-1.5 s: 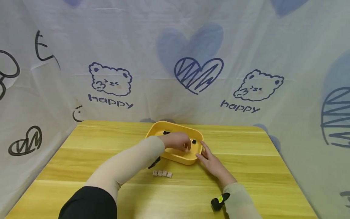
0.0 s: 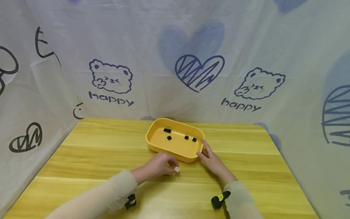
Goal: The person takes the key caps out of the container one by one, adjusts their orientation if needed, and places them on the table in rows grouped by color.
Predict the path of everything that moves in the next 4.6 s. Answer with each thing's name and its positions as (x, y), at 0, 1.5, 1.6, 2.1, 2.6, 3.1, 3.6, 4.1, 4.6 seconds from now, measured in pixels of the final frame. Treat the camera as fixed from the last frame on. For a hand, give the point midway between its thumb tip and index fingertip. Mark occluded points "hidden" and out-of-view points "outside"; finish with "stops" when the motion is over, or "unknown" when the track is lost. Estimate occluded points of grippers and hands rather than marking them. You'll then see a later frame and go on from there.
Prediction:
black keycap: (169, 138) (169, 138) (169, 138) (169, 138) (169, 138) (170, 139) (170, 143) (172, 141) (174, 143)
left hand: (176, 166) (174, 164) (173, 160) (169, 144) (170, 139) (170, 140) (168, 141) (173, 141) (175, 142)

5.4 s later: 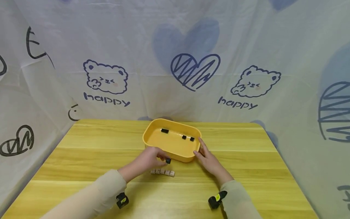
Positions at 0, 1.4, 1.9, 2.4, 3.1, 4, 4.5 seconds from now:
black keycap: (168, 161) (152, 179) stops
black keycap: (163, 130) (163, 130) (163, 130) (163, 130) (163, 130) (163, 132) (160, 138)
left hand: (168, 159) (152, 176) (153, 170) (157, 148) (162, 133) (163, 134) (162, 137)

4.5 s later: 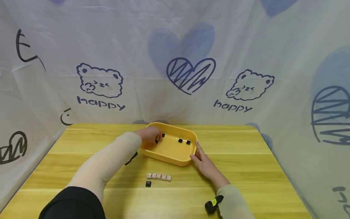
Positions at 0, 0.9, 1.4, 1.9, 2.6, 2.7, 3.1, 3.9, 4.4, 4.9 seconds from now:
black keycap: (156, 141) (160, 145) (161, 147) (161, 158) (156, 177) (155, 178) (154, 184) stops
left hand: (158, 140) (161, 144) (161, 147) (160, 156) (155, 173) (155, 175) (153, 180) (154, 179) (159, 162) (161, 146)

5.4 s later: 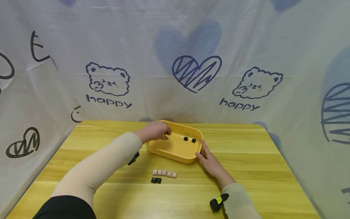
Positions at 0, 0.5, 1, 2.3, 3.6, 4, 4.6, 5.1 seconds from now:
black keycap: (169, 132) (170, 132) (170, 133) (171, 136) (171, 148) (167, 157) (165, 174) (165, 178)
left hand: (167, 136) (170, 133) (169, 133) (169, 136) (172, 148) (168, 156) (166, 173) (165, 177)

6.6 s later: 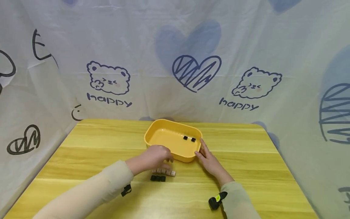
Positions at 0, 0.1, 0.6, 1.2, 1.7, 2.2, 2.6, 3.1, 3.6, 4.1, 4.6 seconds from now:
black keycap: (185, 138) (185, 138) (185, 138) (185, 138) (185, 138) (186, 138) (187, 140) (189, 136) (190, 132) (184, 138) (181, 146)
left hand: (171, 163) (173, 160) (178, 147) (182, 138) (185, 139) (186, 139) (187, 139) (188, 138) (190, 135) (184, 139) (180, 146)

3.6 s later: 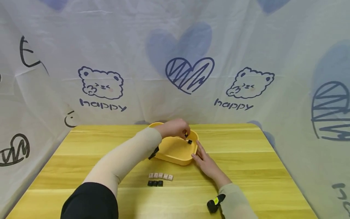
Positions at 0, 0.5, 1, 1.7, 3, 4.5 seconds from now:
black keycap: (186, 134) (180, 140) (177, 149) (169, 162) (165, 182) (164, 183)
left hand: (186, 137) (180, 141) (176, 148) (168, 161) (165, 179) (174, 149)

